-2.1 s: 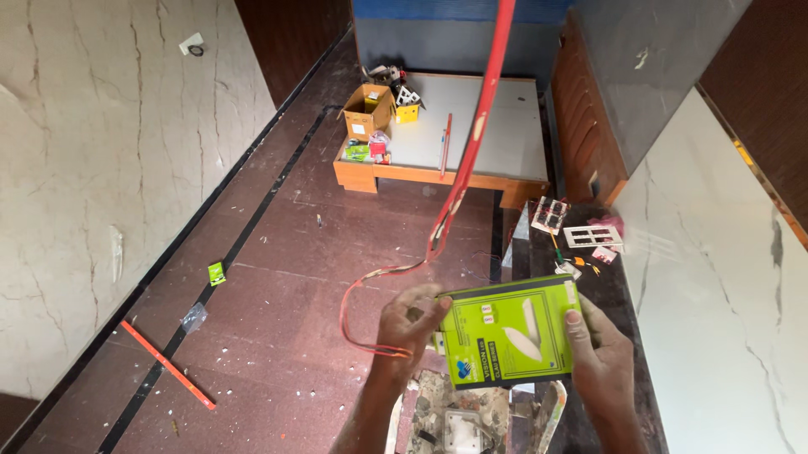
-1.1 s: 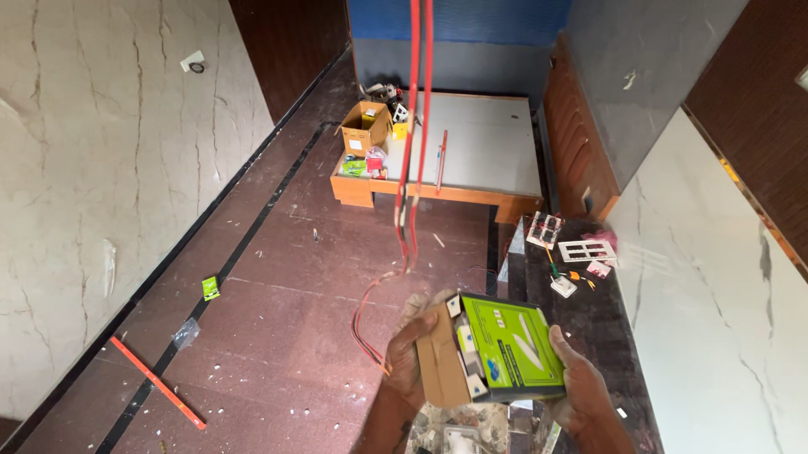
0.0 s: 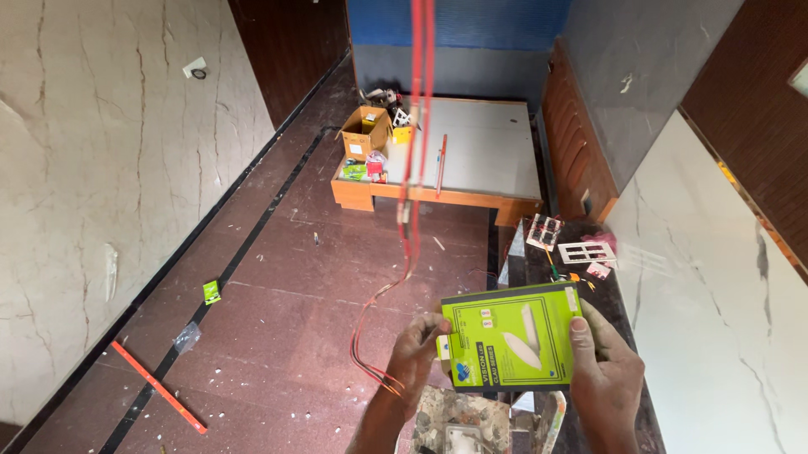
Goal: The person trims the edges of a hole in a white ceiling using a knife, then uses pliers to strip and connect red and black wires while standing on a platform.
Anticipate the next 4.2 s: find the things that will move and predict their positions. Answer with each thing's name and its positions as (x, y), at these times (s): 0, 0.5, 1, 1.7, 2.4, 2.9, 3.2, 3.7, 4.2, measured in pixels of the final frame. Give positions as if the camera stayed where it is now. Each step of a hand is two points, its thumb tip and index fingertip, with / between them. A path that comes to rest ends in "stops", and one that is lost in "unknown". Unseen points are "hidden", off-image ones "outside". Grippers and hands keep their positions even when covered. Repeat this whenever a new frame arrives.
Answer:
green LED light box: (511, 338) (525, 342) (554, 330) (533, 343) (554, 378) (550, 373) (568, 377) (559, 340) (544, 346)
small white LED driver with leads: hidden hidden (465, 329) (470, 356) (476, 386) (464, 377) (448, 373) (451, 304) (423, 319)
left hand: (449, 322)/(456, 323) (471, 373)/(474, 348) (418, 323)/(425, 329) (471, 372)/(456, 351) (467, 405)/(461, 379) (456, 384)/(459, 360) (432, 370)/(444, 353) (452, 349)/(458, 316) (474, 342)/(476, 335)
right hand: (577, 321)/(580, 304) (569, 324)/(588, 301) (624, 316)/(631, 302) (605, 321)/(606, 311) (615, 334)/(605, 331) (613, 333)/(599, 331) (631, 334)/(613, 334) (630, 333)/(619, 332) (623, 329)/(625, 318)

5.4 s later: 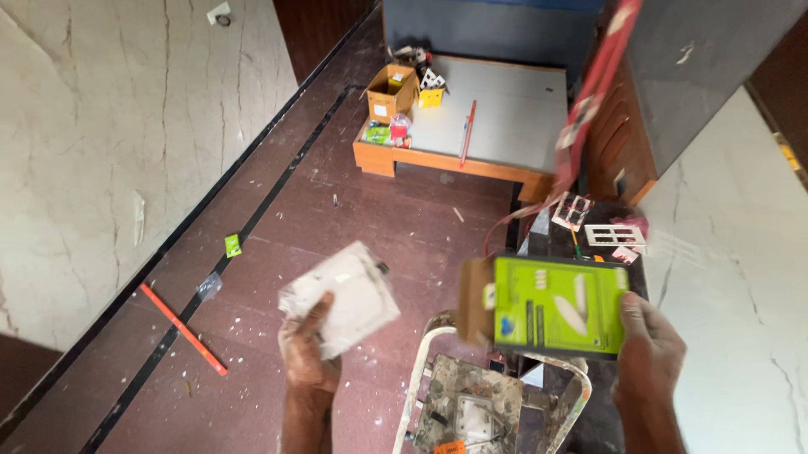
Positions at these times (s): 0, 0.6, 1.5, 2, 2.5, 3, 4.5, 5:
green LED light box: (555, 305) hidden hidden hidden hidden (334, 334) stops
white square LED panel: (343, 299) (368, 297) (386, 307) (351, 323) (361, 323) (390, 314) (471, 360) (373, 322)
clear plastic bag: (335, 296) (361, 295) (380, 303) (360, 317) (368, 318) (391, 309) outside outside
left hand: (333, 298)/(325, 282) (353, 302)/(345, 275) (337, 291)/(333, 281) (288, 291)/(297, 306) (284, 294)/(316, 302) (332, 283)/(333, 304) (426, 323)/(452, 316) (334, 299)/(345, 292)
right hand: (622, 298)/(613, 293) (467, 290)/(445, 295) (427, 340)/(436, 291) (415, 348)/(426, 347) (446, 318)/(433, 309) (463, 335)/(458, 324) (531, 307)/(510, 295) (498, 396)/(498, 394)

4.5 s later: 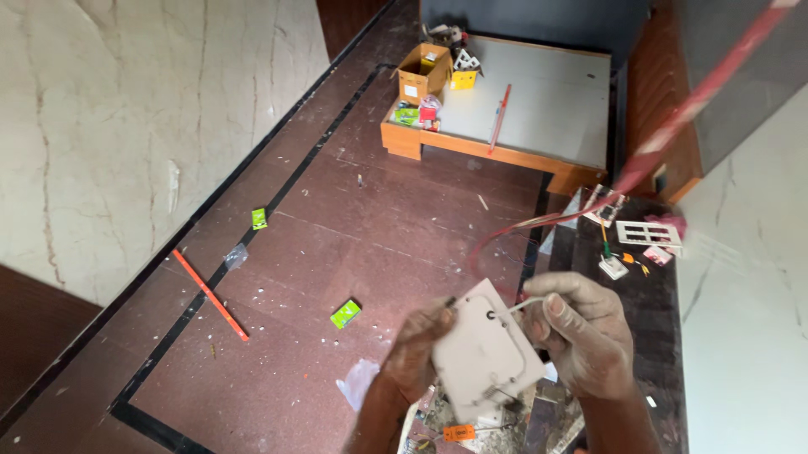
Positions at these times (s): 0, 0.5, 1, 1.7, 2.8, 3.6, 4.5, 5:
white square LED panel: (486, 351) (389, 304) (390, 318) hidden (435, 398) (441, 394) (468, 391) hidden
small white LED driver with leads: hidden (522, 406) (517, 431) (452, 312) (442, 334) (431, 340) (466, 348) hidden
red-handled pliers: (529, 314) (529, 314) (529, 314) (529, 314) hidden (530, 344) (592, 373) (542, 372)
left hand: (443, 309)/(469, 304) (352, 279)/(363, 272) (366, 294)/(368, 297) (446, 347)/(433, 299) (458, 338)/(449, 335) (440, 327)/(443, 344) (486, 339)/(479, 355) (503, 350)/(506, 368)
right hand: (554, 302)/(532, 288) (511, 389)/(511, 387) (500, 366)/(463, 353) (454, 276)/(441, 299) (471, 318)/(465, 298) (527, 301)/(521, 303) (671, 348)/(626, 331) (578, 331)/(556, 327)

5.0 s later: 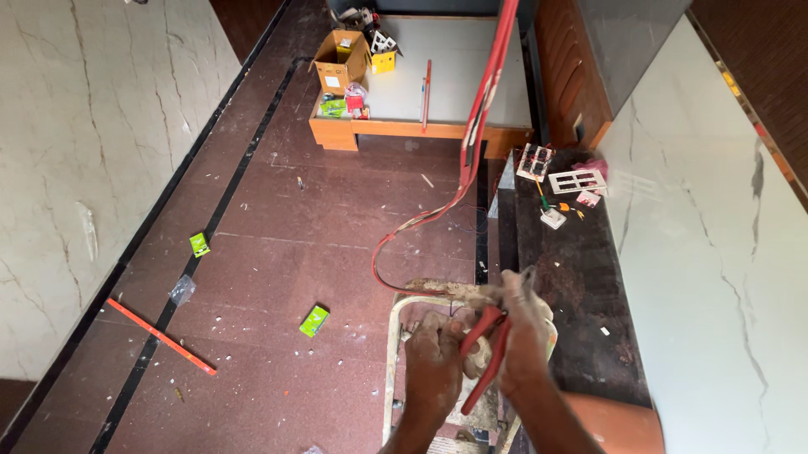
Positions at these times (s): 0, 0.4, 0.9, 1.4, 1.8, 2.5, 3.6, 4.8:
white square LED panel: hidden hidden hidden (440, 369) hidden hidden hidden (419, 367)
small white LED driver with leads: hidden hidden hidden hidden hidden hidden (370, 313) (398, 330)
red-handled pliers: (495, 330) (502, 323) (518, 316) (501, 333) (476, 334) (463, 334) (423, 358) (480, 340)
left hand: (457, 319)/(464, 335) (461, 322)/(462, 336) (449, 297)/(453, 304) (447, 291)/(450, 298) (438, 287)/(440, 294) (419, 274)/(427, 294) (327, 272)/(343, 281) (404, 298)/(409, 296)
right hand: (519, 285)/(501, 286) (487, 313)/(486, 308) (504, 335)/(496, 327) (502, 375)/(473, 350) (474, 365)/(472, 374) (459, 371)/(463, 353) (435, 409)/(443, 401) (481, 362)/(483, 350)

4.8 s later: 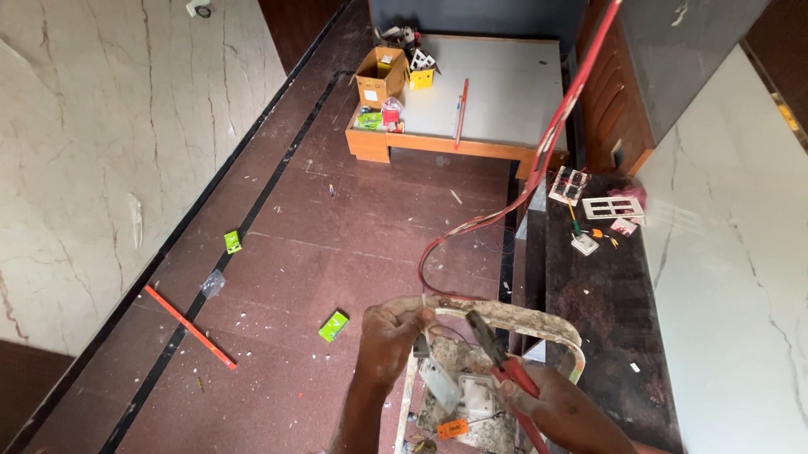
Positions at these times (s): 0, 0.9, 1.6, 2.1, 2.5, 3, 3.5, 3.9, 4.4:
white square LED panel: (439, 382) (433, 389) (423, 372) (430, 379) (436, 384) (442, 390) (435, 389) (433, 388) (417, 403)
small white LED driver with leads: (420, 343) hidden hidden (411, 348) (399, 341) (419, 339) (421, 338) (432, 346) hidden
red-handled pliers: (502, 362) (483, 346) (474, 350) (453, 367) (466, 382) (481, 363) (505, 369) (489, 351) (489, 355)
left hand: (430, 311)/(434, 310) (434, 314)/(431, 337) (433, 322)/(434, 341) (388, 303)/(400, 314) (390, 300)/(408, 311) (421, 324)/(431, 316) (416, 307)/(421, 318) (446, 328)/(448, 342) (453, 335)/(453, 347)
right hand: (503, 385)/(505, 372) (484, 376)/(483, 351) (474, 378)/(476, 370) (458, 407)/(465, 400) (472, 422)/(469, 419) (479, 389)/(469, 390) (502, 393)/(507, 390) (491, 381)/(493, 382) (489, 381)/(486, 374)

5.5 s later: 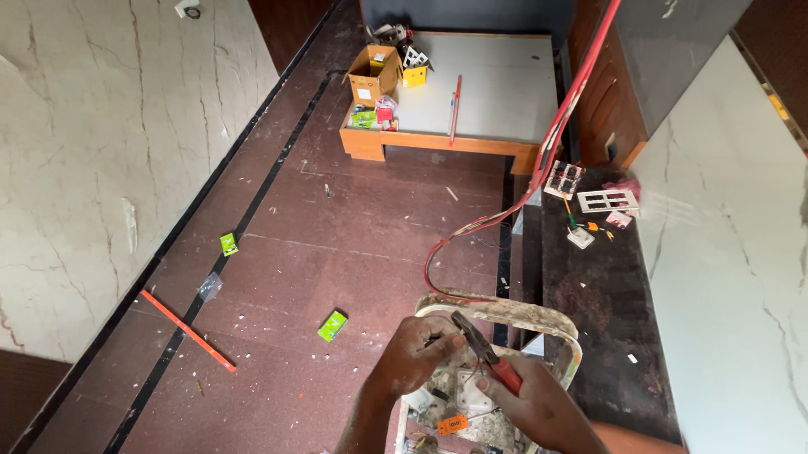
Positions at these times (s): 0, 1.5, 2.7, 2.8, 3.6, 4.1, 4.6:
white square LED panel: (420, 400) (437, 406) (435, 353) (434, 354) (434, 362) (427, 377) (454, 365)
red-handled pliers: (489, 357) (543, 327) (464, 335) (462, 337) (458, 326) (476, 323) (470, 324)
left hand: (462, 338)/(454, 352) (471, 358)/(467, 366) (424, 288)/(424, 300) (421, 289)/(422, 299) (431, 294)/(435, 312) (467, 319)/(448, 313) (464, 313)/(449, 314)
right hand: (484, 382)/(486, 374) (499, 336)/(504, 328) (462, 366)/(457, 366) (460, 371)/(456, 371) (464, 356)/(468, 359) (476, 351)/(481, 359) (469, 354)/(474, 365)

